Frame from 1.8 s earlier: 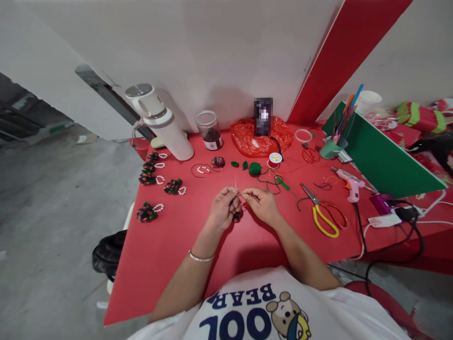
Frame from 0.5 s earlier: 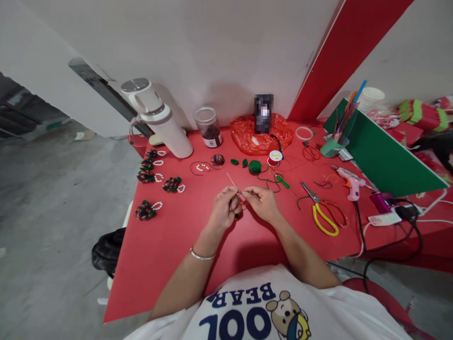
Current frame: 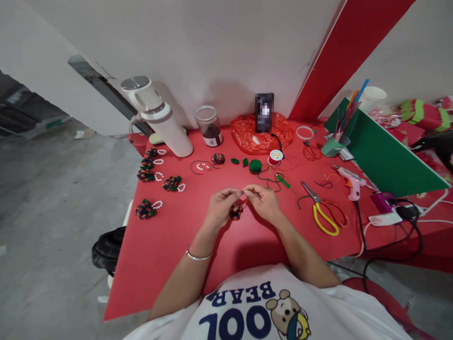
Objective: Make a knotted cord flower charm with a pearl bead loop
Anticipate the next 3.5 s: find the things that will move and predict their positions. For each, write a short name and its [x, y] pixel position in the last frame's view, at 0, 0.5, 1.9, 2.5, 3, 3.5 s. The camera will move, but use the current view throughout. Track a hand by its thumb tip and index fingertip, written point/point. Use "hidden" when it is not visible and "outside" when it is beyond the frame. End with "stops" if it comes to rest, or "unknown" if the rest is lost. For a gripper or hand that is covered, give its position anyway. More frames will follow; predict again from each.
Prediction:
silver sewing needle: [241, 192] [241, 192] [241, 191] [251, 188] [249, 187] hidden
left hand: [244, 193]/[241, 195] [242, 192]/[239, 195] [242, 196]/[243, 194] [225, 184]/[228, 184] [236, 189]/[238, 185] [247, 194]/[247, 194]

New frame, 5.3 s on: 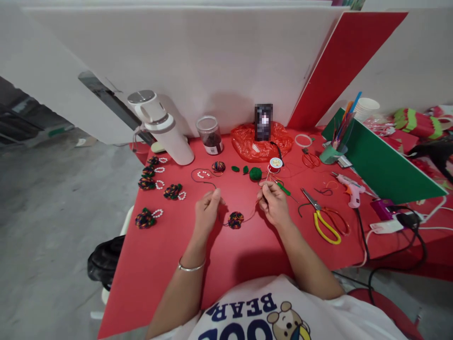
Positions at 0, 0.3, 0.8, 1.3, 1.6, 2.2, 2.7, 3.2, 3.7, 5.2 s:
dark multicolored cord flower: [236, 220] [236, 219] [236, 214] [236, 215] [235, 215] [233, 215] [232, 216] [236, 210] [234, 208] [237, 214]
silver sewing needle: [268, 178] [266, 178] [269, 179] [261, 205] [260, 204] [243, 207] [238, 209] hidden hidden [225, 163]
left hand: [225, 194]/[224, 208] [240, 227]/[240, 209] [241, 219]/[243, 215] [241, 228]/[241, 204] [239, 223]/[236, 206] [236, 223]/[235, 206] [233, 218]/[236, 211] [237, 210]/[236, 206] [240, 213]/[238, 202] [236, 216]/[240, 208]
right hand: [263, 185]/[260, 187] [265, 184]/[261, 185] [269, 183]/[267, 184] [262, 214]/[259, 211] [261, 207]/[259, 206] [243, 214]/[239, 205] [241, 211]/[238, 211] [242, 207]/[237, 205] [239, 210]/[232, 203] [225, 174]/[225, 173]

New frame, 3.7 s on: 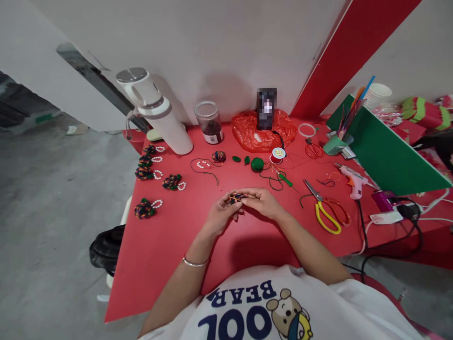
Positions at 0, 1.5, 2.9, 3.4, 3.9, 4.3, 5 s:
dark multicolored cord flower: [236, 198] [239, 205] [228, 194] [229, 192] [228, 194] [228, 195] [233, 194]
silver sewing needle: hidden [227, 152] [235, 163] [238, 175] [240, 186] [245, 181] [242, 179]
left hand: [242, 203]/[240, 193] [239, 207]/[243, 198] [228, 195]/[224, 188] [228, 194]/[224, 188] [227, 194]/[223, 188] [227, 194]/[223, 190] [230, 194]/[226, 191]
right hand: [242, 201]/[234, 193] [228, 163]/[227, 162] [237, 171]/[238, 170] unknown

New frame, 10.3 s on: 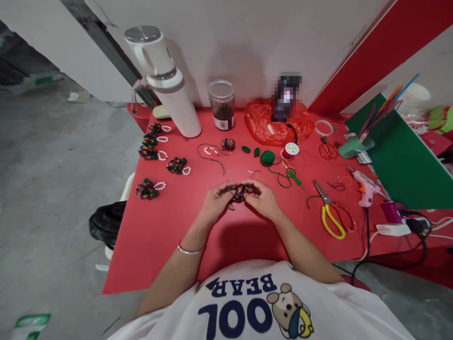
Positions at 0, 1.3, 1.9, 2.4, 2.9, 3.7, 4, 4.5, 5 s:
right hand: [245, 195]/[240, 185] [245, 193]/[240, 182] [245, 190]/[243, 180] [243, 191]/[243, 179] [244, 191]/[245, 180] [248, 184]/[245, 179] [246, 188]/[244, 178] [245, 189]/[243, 180] [246, 189]/[251, 182]

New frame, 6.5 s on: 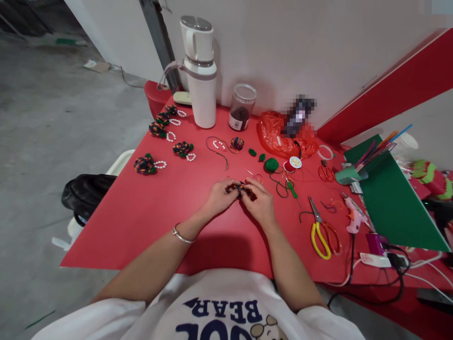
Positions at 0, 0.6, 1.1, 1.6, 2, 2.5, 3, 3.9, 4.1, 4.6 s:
right hand: [243, 191]/[240, 187] [245, 190]/[239, 187] [253, 196]/[245, 191] [240, 187]/[239, 184] [240, 188]/[237, 187] [244, 189]/[232, 179] [243, 188]/[233, 172] [242, 189]/[237, 172] [243, 189]/[235, 173] [247, 185]/[237, 174]

